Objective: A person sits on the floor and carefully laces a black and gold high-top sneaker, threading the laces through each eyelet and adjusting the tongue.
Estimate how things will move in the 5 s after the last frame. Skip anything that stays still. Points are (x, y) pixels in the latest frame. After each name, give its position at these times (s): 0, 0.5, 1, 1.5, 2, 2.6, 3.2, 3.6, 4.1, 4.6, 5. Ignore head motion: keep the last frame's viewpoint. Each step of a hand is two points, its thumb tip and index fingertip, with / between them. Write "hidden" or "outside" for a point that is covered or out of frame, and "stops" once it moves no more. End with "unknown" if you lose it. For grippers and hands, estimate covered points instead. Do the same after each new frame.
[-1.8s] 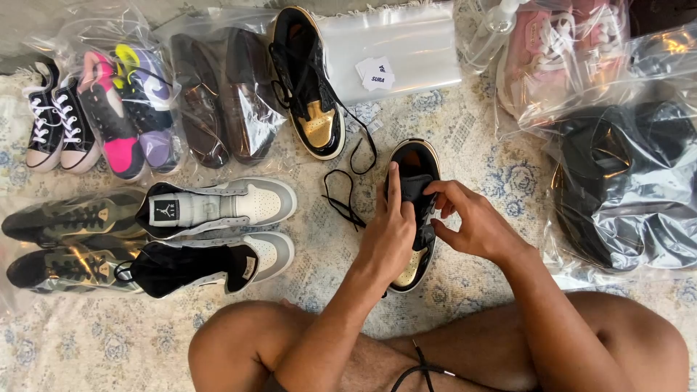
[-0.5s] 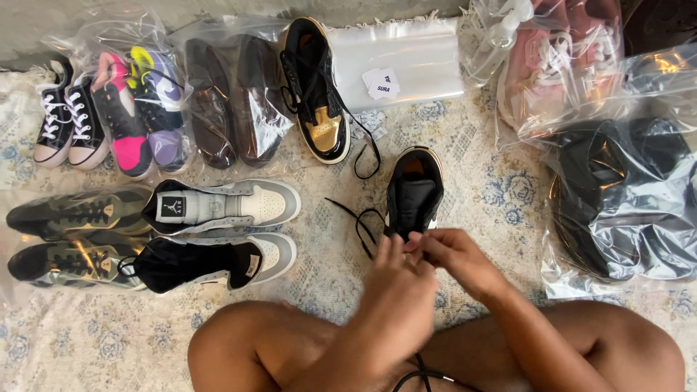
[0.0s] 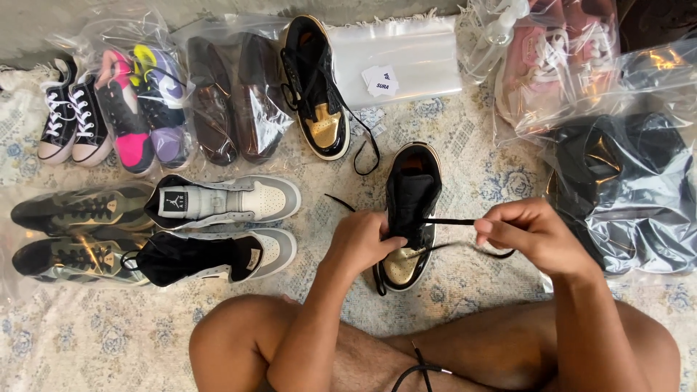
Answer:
black and gold sneaker: (411, 216) (413, 219) (412, 216) (411, 218) (412, 234) (426, 274) (426, 274) (426, 274) (413, 237) (413, 231) (412, 237)
black shoelace: (441, 222) (420, 243) (410, 235) (407, 238) (407, 251) (430, 280) outside outside (409, 247) (412, 239) (411, 251)
left hand: (398, 243)/(384, 242) (395, 231)/(383, 244) (401, 235)/(388, 232) (391, 237)/(380, 251) (388, 279)/(372, 284) (403, 294)/(404, 306) outside outside (391, 266)/(377, 247) (397, 249)/(390, 242) (404, 269)/(402, 266)
right hand: (481, 229)/(478, 242) (479, 270)/(493, 283) (415, 242)/(427, 236) (420, 250)/(431, 250) (425, 267)/(428, 273) (452, 297)/(447, 302) outside unknown

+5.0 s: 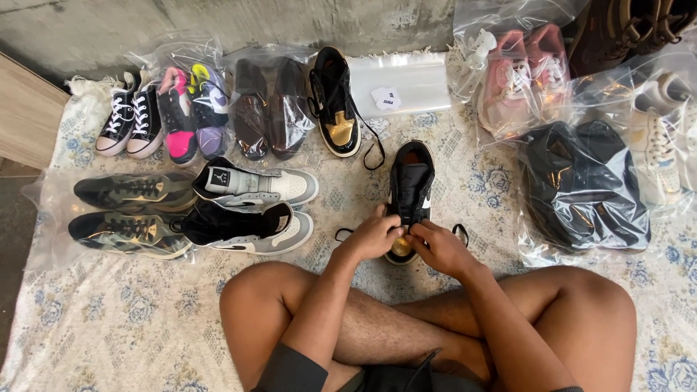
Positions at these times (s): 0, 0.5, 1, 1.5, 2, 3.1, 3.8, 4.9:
left hand: (403, 231)/(401, 233) (418, 257)/(414, 257) (390, 204)/(377, 207) (396, 208)/(387, 210) (393, 215)/(387, 211) (398, 226)/(396, 230) (421, 222)/(407, 233) (405, 210)/(402, 216)
right hand: (412, 238)/(414, 242) (418, 225)/(430, 237) (410, 232)/(424, 247) (423, 207)/(433, 207) (415, 221)/(430, 229) (417, 238)/(421, 247) (414, 241)/(424, 255) (406, 252)/(412, 265)

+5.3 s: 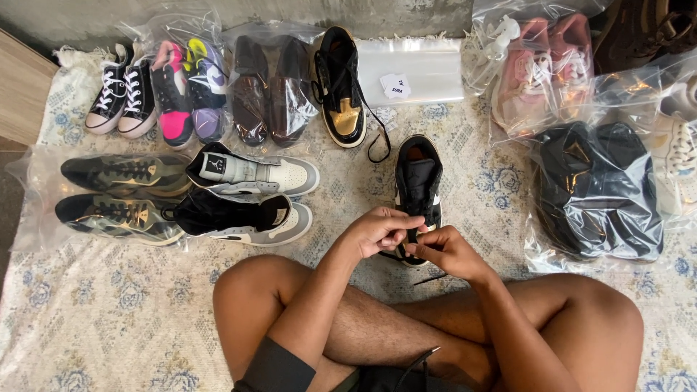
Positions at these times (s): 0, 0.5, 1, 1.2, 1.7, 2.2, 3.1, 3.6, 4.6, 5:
black shoelace: (412, 234) (410, 232) (393, 223) (394, 224) (421, 224) (404, 227) (383, 217) (382, 217) (428, 285) (469, 306)
left hand: (419, 219)/(417, 226) (415, 209)/(416, 225) (378, 178)/(385, 187) (372, 175)/(380, 184) (433, 240)/(431, 245) (404, 200)/(404, 214) (354, 174)/(360, 175) (354, 173)/(360, 173) (428, 229)/(406, 248) (409, 256)/(451, 222)
right hand: (410, 249)/(416, 265) (409, 252)/(408, 264) (406, 261)/(424, 282) (414, 265)/(422, 285) (432, 220)/(428, 241) (411, 243)/(406, 257) (405, 252)/(400, 262) (408, 258)/(403, 267) unknown

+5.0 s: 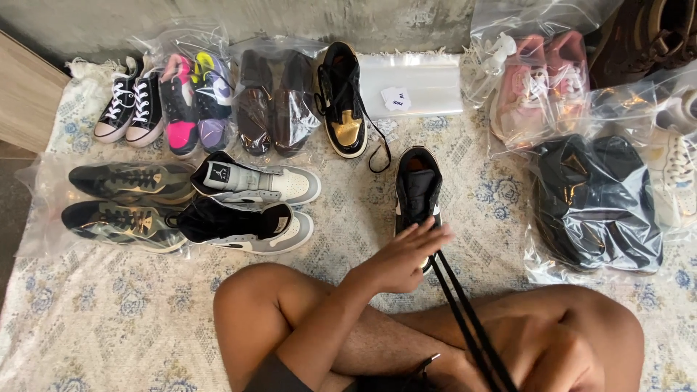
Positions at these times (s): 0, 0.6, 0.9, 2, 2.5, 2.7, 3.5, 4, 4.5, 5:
black shoelace: (460, 305) (497, 297) (479, 244) (449, 257) (459, 263) (468, 264) (411, 225) (386, 217) (430, 217) (449, 216)
left hand: (408, 264)/(449, 231) (436, 260)/(445, 219) (441, 276)/(450, 254) (438, 300)/(410, 311) (471, 297)/(467, 316) (472, 300)/(471, 319) (397, 198)/(429, 193) (344, 177)/(372, 166) (351, 198)/(353, 211) (381, 219)/(365, 203)
right hand: outside (594, 384)/outside (554, 253)/(548, 280) (483, 209)/(476, 221) (461, 220)/(456, 235) (467, 212)/(461, 225) (448, 241)/(454, 199) (421, 234)/(419, 220) (507, 213)/(502, 230) (530, 214)/(529, 243)

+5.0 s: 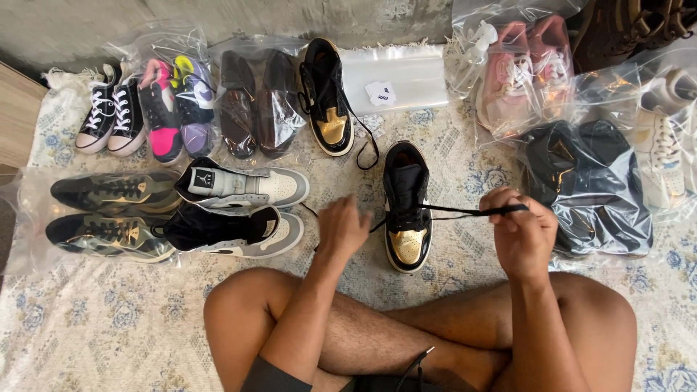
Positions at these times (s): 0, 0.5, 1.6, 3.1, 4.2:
black shoelace: (436, 209) (430, 218) (389, 216) stops
left hand: (370, 214)/(354, 199) (388, 221)/(381, 226) (400, 218)/(409, 214) (408, 218)/(412, 220) (300, 173)/(306, 166)
right hand: (515, 203)/(515, 232) (507, 234)/(522, 241) (435, 219)/(407, 202) (410, 222)/(403, 221) (446, 235)/(442, 228)

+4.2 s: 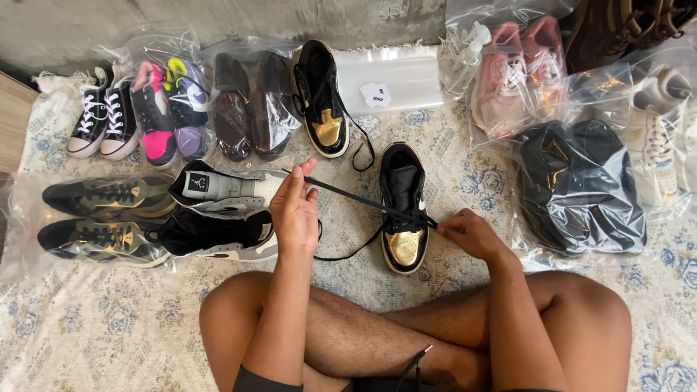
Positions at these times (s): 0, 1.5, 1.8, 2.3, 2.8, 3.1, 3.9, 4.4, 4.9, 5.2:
black shoelace: (383, 209) (404, 216) (402, 219) (399, 218) (395, 218) stops
left hand: (297, 172)/(303, 165) (396, 205)/(405, 202) (390, 204)/(391, 198) (385, 204)/(384, 198) (388, 207)/(388, 200) (388, 202)/(384, 198) (389, 201)/(376, 186) (389, 200)/(372, 173) (388, 196)/(370, 174) (391, 197)/(379, 201)
right hand: (444, 232)/(440, 225) (418, 220)/(413, 218) (421, 213)/(420, 207) (411, 208)/(409, 205) (403, 206)/(404, 205) (398, 202)/(401, 201) (405, 202)/(405, 202) (399, 206)/(403, 203) stops

